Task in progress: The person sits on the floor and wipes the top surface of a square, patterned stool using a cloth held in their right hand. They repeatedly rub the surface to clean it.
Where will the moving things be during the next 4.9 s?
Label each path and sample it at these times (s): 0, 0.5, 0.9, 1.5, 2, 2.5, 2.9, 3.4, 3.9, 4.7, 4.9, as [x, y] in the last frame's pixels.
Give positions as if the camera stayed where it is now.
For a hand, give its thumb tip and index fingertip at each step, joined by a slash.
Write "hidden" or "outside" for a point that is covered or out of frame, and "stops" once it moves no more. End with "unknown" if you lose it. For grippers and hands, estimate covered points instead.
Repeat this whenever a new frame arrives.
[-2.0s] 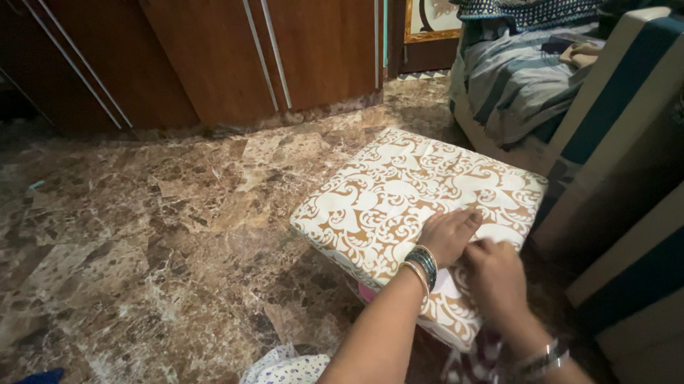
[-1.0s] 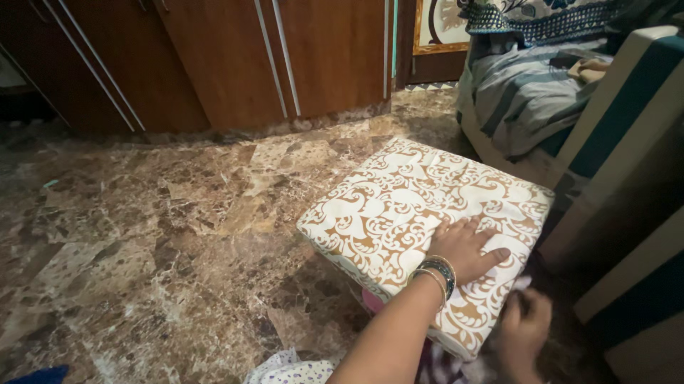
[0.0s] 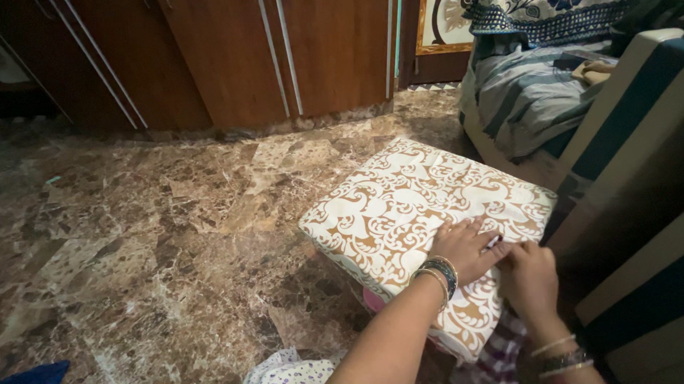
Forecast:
maroon and white checked cloth: [502, 343] [501, 341] [502, 341] [501, 342] [499, 346] [465, 375] [467, 376] [468, 378] [469, 379] [469, 378] [488, 369]
right hand: [501, 258]/[500, 248] [501, 254]/[501, 240] [502, 253]/[501, 241] [502, 254]/[500, 241] [501, 256]/[500, 246] [475, 317]/[467, 298] [473, 316]/[468, 299] [472, 317]/[469, 299] [473, 317]/[469, 298] [476, 321]/[470, 301] [485, 302]/[479, 290]

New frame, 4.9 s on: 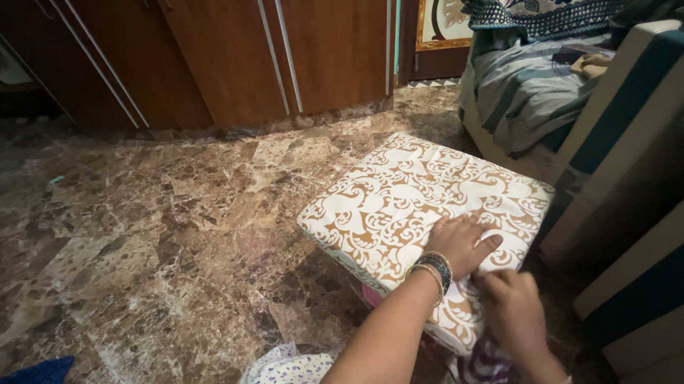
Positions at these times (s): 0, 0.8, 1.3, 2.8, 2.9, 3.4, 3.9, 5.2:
maroon and white checked cloth: [486, 358] [470, 361] [495, 339] [481, 357] [484, 355] [491, 336] [484, 345] [475, 353]
right hand: [483, 292]/[477, 280] [480, 305]/[470, 285] [494, 268]/[489, 261] [488, 300]/[486, 284] [495, 285]/[493, 270] [516, 273]/[523, 267] [520, 269]/[528, 265] [480, 287]/[476, 273]

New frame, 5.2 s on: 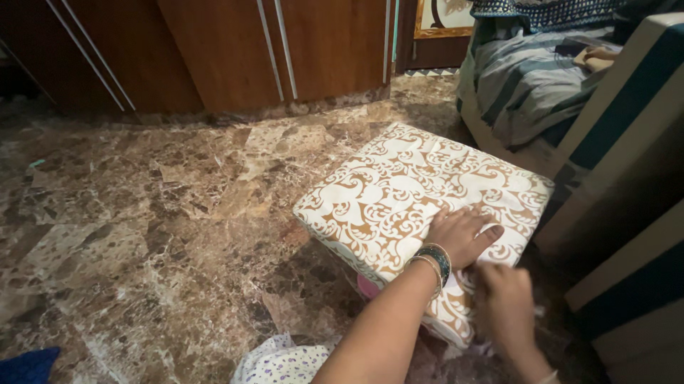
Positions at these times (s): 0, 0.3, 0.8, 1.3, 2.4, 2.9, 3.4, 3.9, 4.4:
maroon and white checked cloth: [473, 348] [474, 356] [493, 334] [475, 363] [489, 352] [486, 348] [496, 334] [472, 359] [500, 332]
right hand: [480, 282]/[476, 268] [473, 294]/[468, 271] [497, 240]/[497, 233] [479, 296]/[470, 280] [496, 278]/[486, 258] [483, 277]/[484, 267] [502, 246]/[493, 231] [476, 297]/[469, 280] [508, 253]/[503, 243]

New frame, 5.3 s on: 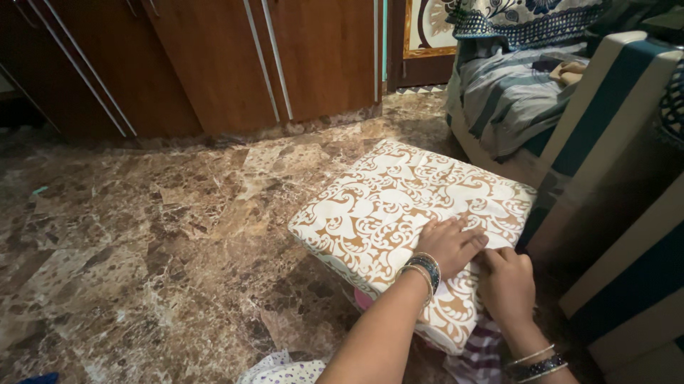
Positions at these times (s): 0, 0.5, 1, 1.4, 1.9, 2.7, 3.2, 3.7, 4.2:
maroon and white checked cloth: [482, 346] [465, 369] [480, 347] [476, 356] [479, 353] [494, 336] [484, 361] [478, 332] [472, 346]
left hand: [485, 242]/[479, 229] [486, 246]/[480, 231] [486, 244]/[480, 230] [487, 246]/[482, 230] [485, 245]/[481, 229] [488, 245]/[482, 228] [487, 246]/[483, 229] [485, 240]/[479, 224] [423, 297]/[392, 262]
right hand: [483, 264]/[481, 256] [472, 303]/[465, 288] [480, 287]/[474, 278] [479, 287]/[470, 273] [484, 296]/[481, 281] [497, 258]/[496, 250] [484, 271]/[483, 266] [484, 324]/[487, 322] [505, 293]/[502, 286]

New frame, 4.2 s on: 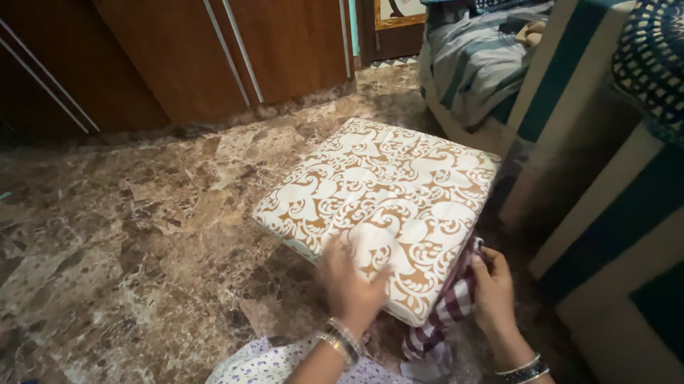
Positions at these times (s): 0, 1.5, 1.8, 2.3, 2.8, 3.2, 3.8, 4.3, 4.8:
square stool with white and brown patterned top: [382, 198] [399, 204] [389, 197] stops
maroon and white checked cloth: [447, 309] [452, 315] [414, 286] [438, 297] [406, 308] [450, 293] [447, 292] [427, 296] [460, 292]
left hand: [391, 267]/[359, 236] [332, 248]/[308, 228] [422, 227]/[419, 201] [436, 219]/[431, 192] [438, 218]/[431, 191] [439, 217]/[432, 190] [457, 208]/[434, 184] [456, 211]/[439, 179] [458, 211]/[440, 181]
right hand: [476, 256]/[475, 249] [490, 251]/[501, 244] [417, 281]/[419, 260] [481, 255]/[483, 247] [418, 299]/[418, 294] [493, 253]/[509, 248] [486, 250]/[506, 239] [443, 287]/[452, 268] [497, 241]/[503, 223]

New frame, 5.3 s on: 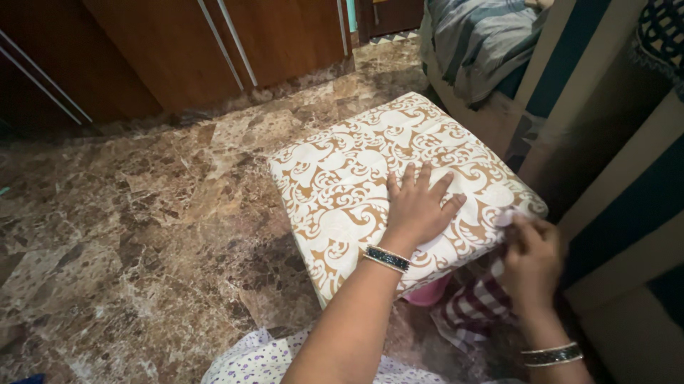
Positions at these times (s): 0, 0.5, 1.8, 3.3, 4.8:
maroon and white checked cloth: [474, 300] [427, 297] [457, 295] [461, 309] [472, 306]
right hand: [511, 231]/[512, 215] [441, 285]/[447, 272] [494, 257]/[503, 249] [475, 255]/[474, 235] [498, 238]/[501, 226]

